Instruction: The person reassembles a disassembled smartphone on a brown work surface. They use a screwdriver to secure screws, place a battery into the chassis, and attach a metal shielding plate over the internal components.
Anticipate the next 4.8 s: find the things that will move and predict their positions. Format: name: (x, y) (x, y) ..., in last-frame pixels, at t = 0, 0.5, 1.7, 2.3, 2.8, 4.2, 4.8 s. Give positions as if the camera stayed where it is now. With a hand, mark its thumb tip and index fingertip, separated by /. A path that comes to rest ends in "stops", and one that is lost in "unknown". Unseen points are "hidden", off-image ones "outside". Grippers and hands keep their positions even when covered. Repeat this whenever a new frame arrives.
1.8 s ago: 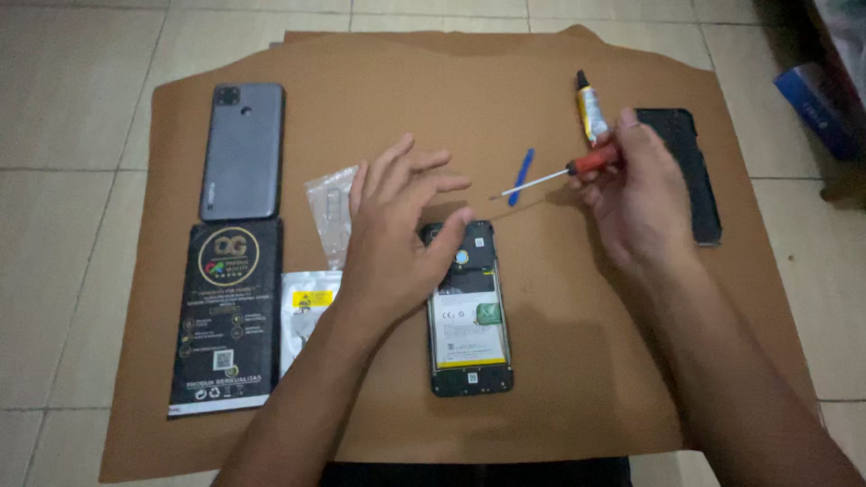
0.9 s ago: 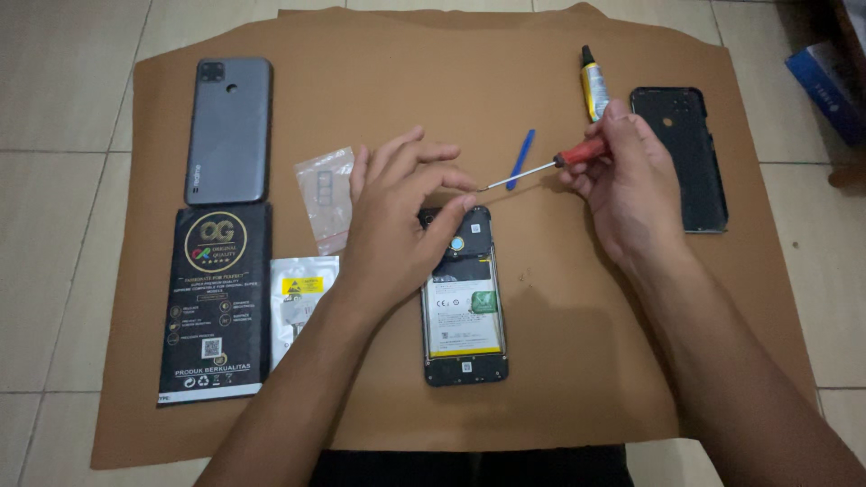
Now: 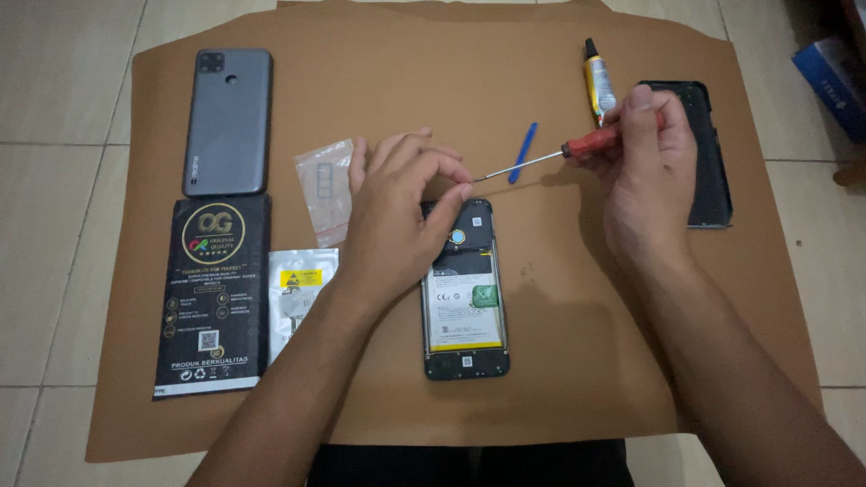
red-handled screwdriver: (568, 150) (566, 150) (566, 145) (561, 147) (558, 155) (577, 153) (574, 170)
left hand: (466, 190)/(463, 188) (465, 190)/(462, 187) (463, 182)/(458, 178) (460, 182)/(455, 179) (458, 189)/(458, 188) (447, 200)/(462, 204) (468, 220)/(467, 195)
right hand: (645, 98)/(619, 114) (643, 97)/(616, 115) (640, 100)/(618, 113) (631, 106)/(612, 123) (608, 114)/(606, 125) (589, 129)/(624, 98) (587, 143)/(611, 112)

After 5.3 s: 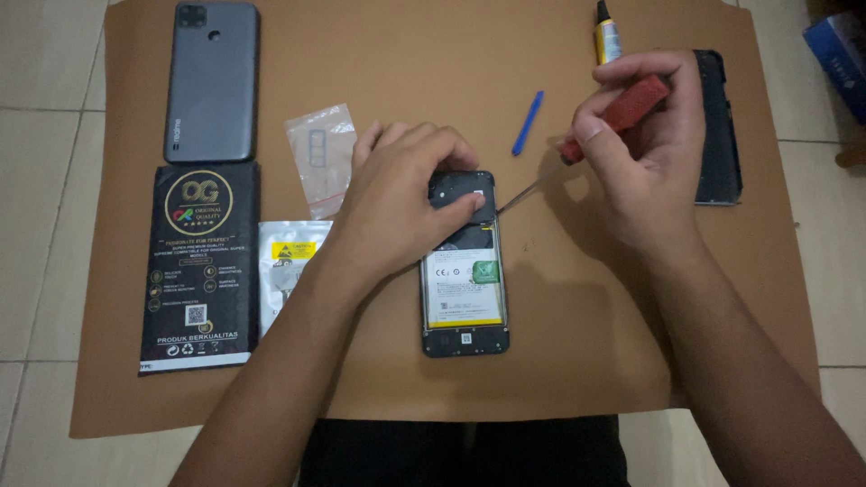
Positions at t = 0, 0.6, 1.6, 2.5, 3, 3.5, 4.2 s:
red-handled screwdriver: (574, 150) (570, 157) (572, 159) (568, 156) (570, 155) (573, 147) (542, 168)
left hand: (478, 204)/(468, 172) (477, 204)/(464, 179) (478, 203)/(467, 183) (481, 221)/(465, 182) (482, 219)/(466, 182) (488, 218)/(478, 183) (502, 216)/(493, 208)
right hand: (587, 116)/(611, 86) (582, 127)/(610, 87) (584, 129)/(611, 87) (583, 125)/(607, 79) (581, 124)/(608, 84) (548, 152)/(594, 98) (566, 177)/(545, 86)

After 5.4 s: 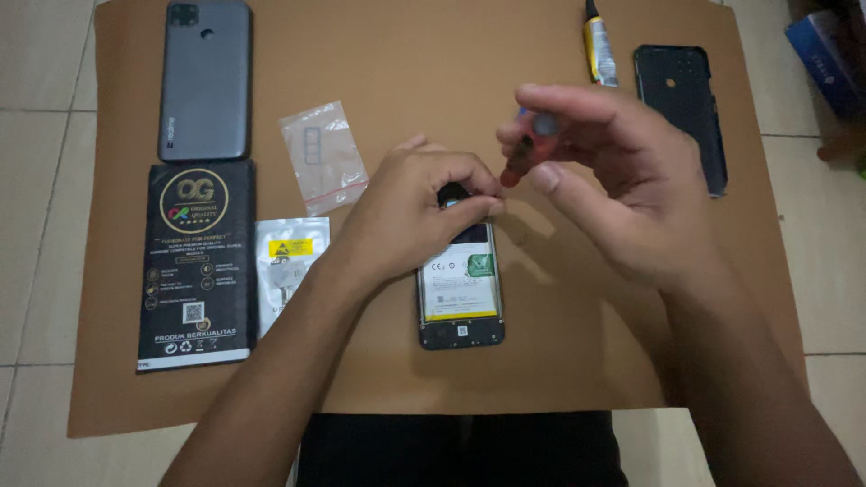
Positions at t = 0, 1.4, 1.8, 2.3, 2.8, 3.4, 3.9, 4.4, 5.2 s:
left hand: (496, 207)/(491, 203) (505, 201)/(492, 195) (505, 202)/(499, 187) stops
right hand: (538, 177)/(535, 97) (499, 177)/(506, 132) (522, 177)/(535, 126) (529, 166)/(534, 121) (544, 174)/(535, 118) (542, 168)/(532, 122) (539, 171)/(537, 117) (529, 182)/(522, 104) (544, 184)/(537, 106)

